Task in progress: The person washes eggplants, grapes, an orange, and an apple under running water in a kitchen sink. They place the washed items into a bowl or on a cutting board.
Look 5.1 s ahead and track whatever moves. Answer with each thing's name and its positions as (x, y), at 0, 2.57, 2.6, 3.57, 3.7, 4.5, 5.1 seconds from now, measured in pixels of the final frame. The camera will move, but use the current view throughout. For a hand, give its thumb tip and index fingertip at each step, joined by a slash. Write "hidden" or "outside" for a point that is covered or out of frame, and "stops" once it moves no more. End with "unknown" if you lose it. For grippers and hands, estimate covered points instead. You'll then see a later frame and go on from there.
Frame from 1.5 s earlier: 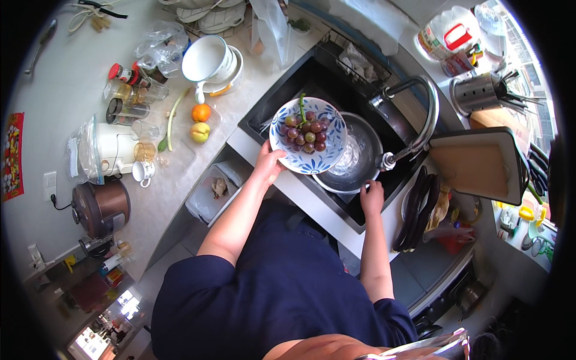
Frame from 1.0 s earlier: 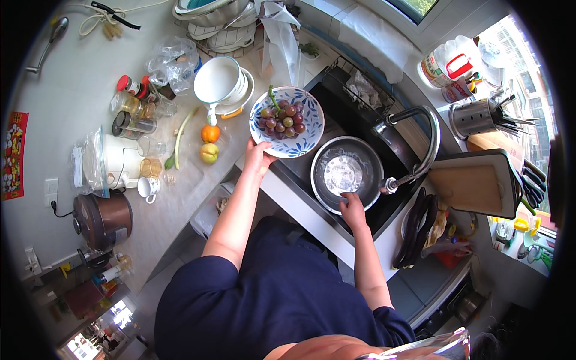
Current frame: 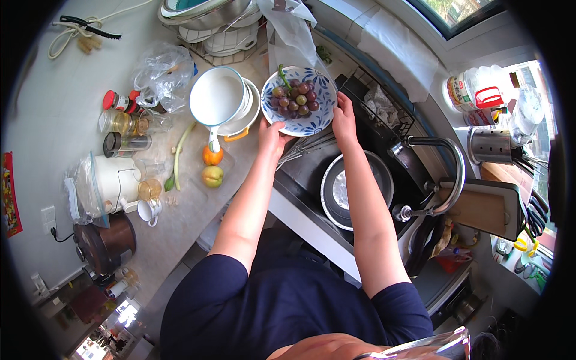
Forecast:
blue and white patterned bowl: (299, 101) (299, 83) stops
bunch of grapes: (294, 98) (294, 79) stops
left hand: (283, 124)/(276, 108) (205, 286)/(191, 277) (204, 288)/(190, 278) (171, 278)/(162, 267) (178, 270)/(171, 258) (451, 296)/(456, 287) (504, 228)/(495, 226)
right hand: (335, 106)/(337, 93) outside outside (297, 335)/(304, 333) outside outside (412, 328)/(415, 326)

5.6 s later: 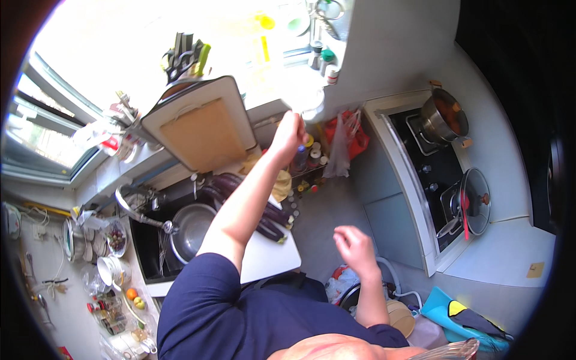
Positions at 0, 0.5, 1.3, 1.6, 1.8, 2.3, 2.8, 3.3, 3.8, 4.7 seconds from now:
clear seasoning jar with hinged lid: (304, 101) (159, 291) (135, 340) (128, 327) (128, 319) (130, 310) (129, 303) (129, 301) (135, 310) (137, 310)
small metal spoon: hidden (161, 287) (131, 346) (119, 329) (119, 321) (125, 307) (124, 301) (116, 287) (100, 229) (102, 233)
left hand: (297, 116)/(301, 125) (166, 312)/(171, 309) (147, 353)/(148, 350) (139, 342)/(140, 339) (138, 334)/(141, 332) (138, 326)/(141, 324) (137, 320)/(140, 318) (136, 317)/(139, 312) (143, 325)/(146, 322) (145, 324)/(148, 322)
right hand: (337, 237)/(339, 233) (169, 288)/(181, 287) (135, 346)/(136, 344) (124, 330)/(124, 327) (123, 322)/(124, 320) (123, 302)/(131, 303) (124, 299)/(131, 299) (115, 280)/(122, 285) (99, 223)/(105, 227) (103, 229)/(109, 226)

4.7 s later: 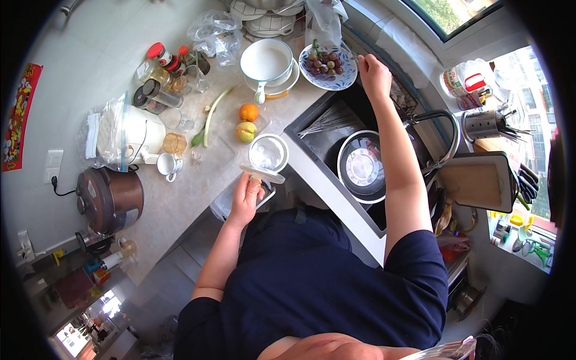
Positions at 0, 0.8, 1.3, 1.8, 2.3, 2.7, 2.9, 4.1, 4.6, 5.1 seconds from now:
clear seasoning jar with hinged lid: (267, 154) (271, 149) (284, 140) (293, 135) (294, 136) (292, 137) (292, 137) (316, 168) (402, 240) (484, 245)
small metal spoon: (348, 51) (339, 76) (290, 138) (309, 128) (301, 135) (294, 142) (295, 142) (324, 176) hidden hidden
left hand: (255, 179)/(260, 180) (259, 176)/(265, 174) (271, 166)/(276, 165) (278, 161)/(283, 160) (279, 162)/(284, 162) (277, 165)/(281, 167) (276, 166)/(280, 168) (297, 190)/(301, 194) (383, 247)/(385, 246) (478, 247)/(473, 249)
right hand: (360, 57)/(369, 66) (349, 80)/(351, 91) (302, 143)/(315, 146) (323, 132)/(329, 141) (318, 142)/(327, 149) (306, 148)/(316, 155) (312, 142)/(318, 152) (342, 178)/(347, 188) (413, 267)/(401, 267) (417, 296)/(418, 295)

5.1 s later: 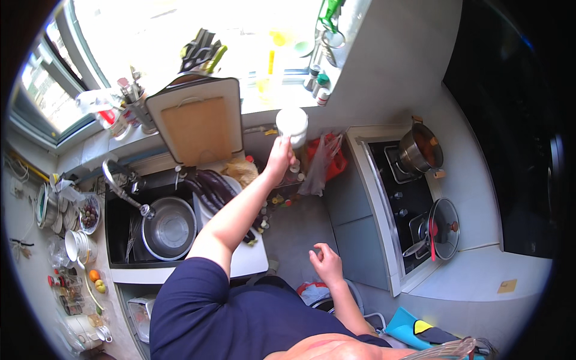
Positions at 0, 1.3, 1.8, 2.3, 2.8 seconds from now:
left hand: (288, 138)/(289, 145) (218, 277)/(215, 268) (151, 358)/(145, 356) outside (126, 340)/(122, 336)
right hand: (312, 252)/(316, 248) (255, 243)/(251, 235) (130, 301)/(125, 298) (101, 205)/(108, 192) (99, 210)/(100, 198)

